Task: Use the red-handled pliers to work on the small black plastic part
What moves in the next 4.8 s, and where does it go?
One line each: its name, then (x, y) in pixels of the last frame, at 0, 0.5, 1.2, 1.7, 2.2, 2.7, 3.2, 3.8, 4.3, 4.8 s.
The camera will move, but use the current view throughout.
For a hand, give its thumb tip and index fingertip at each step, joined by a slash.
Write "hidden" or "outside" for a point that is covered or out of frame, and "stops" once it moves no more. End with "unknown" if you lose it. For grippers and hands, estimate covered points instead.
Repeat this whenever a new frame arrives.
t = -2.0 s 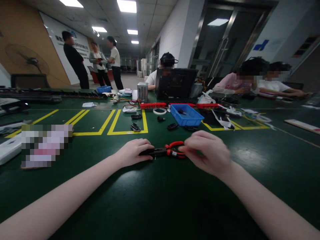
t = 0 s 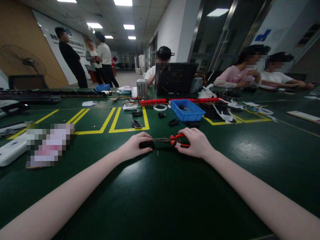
right hand: (176, 145)/(178, 135) (174, 147)/(177, 139) (174, 147)/(176, 138) (173, 148)/(175, 139) stops

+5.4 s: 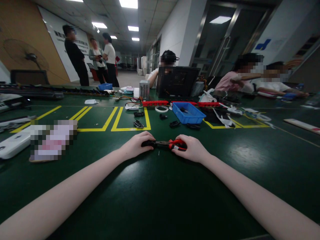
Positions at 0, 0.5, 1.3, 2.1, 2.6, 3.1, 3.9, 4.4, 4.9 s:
left hand: (152, 147)/(157, 141) (152, 147)/(157, 139) (152, 147)/(154, 143) (151, 143)/(152, 145) stops

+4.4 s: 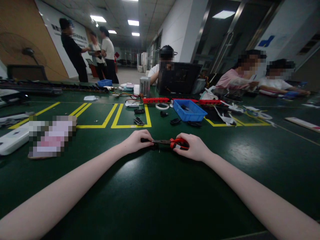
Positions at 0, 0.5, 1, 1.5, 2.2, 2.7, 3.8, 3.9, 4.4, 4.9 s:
left hand: (153, 143)/(154, 144) (154, 144)/(154, 144) (153, 143)/(157, 141) (153, 143)/(155, 143) (154, 143)/(156, 144) (155, 149)/(156, 144) (156, 150)/(159, 136) (156, 149)/(159, 135) (156, 148)/(159, 142) (156, 148)/(160, 140)
right hand: (174, 149)/(177, 142) (174, 149)/(177, 141) (174, 149)/(177, 141) (175, 149)/(177, 141) (180, 146)/(179, 133) (180, 143)/(178, 128) (176, 145)/(175, 133) stops

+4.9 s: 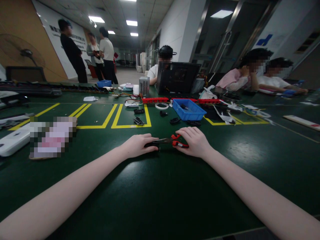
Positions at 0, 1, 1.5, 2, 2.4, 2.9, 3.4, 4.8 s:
left hand: (156, 148)/(160, 140) (156, 149)/(155, 143) (157, 149)/(155, 144) (157, 150)/(153, 146) (156, 151)/(154, 144) (157, 151)/(154, 144) (157, 150)/(155, 143) (157, 150)/(157, 144)

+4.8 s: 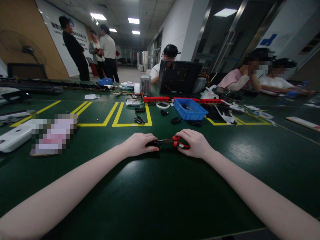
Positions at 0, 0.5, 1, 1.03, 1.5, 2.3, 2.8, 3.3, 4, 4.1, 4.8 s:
small black plastic part: (153, 144) (153, 144) (153, 144) (153, 144) (153, 143) (154, 135) (152, 147) stops
left hand: (158, 149)/(158, 143) (158, 149)/(157, 144) (158, 150)/(157, 142) (158, 150)/(157, 142) (158, 146)/(160, 141) (157, 140)/(159, 126) (159, 154)/(164, 132) (159, 153)/(156, 146) (159, 157)/(156, 145) (159, 157)/(157, 145) (160, 154)/(157, 145)

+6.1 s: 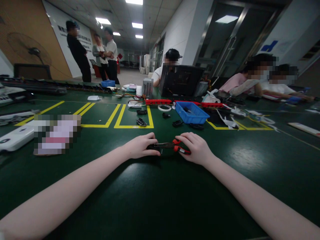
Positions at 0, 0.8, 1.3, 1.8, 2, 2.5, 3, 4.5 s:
small black plastic part: (154, 148) (154, 148) (154, 147) (154, 147) (153, 147) (152, 143) (151, 142) (153, 141)
left hand: (160, 154)/(157, 148) (161, 154)/(157, 148) (161, 154)/(157, 148) (161, 153)/(157, 148) (160, 154)/(157, 148) (158, 149)/(157, 140) (159, 148)/(156, 139) (158, 145)/(158, 139)

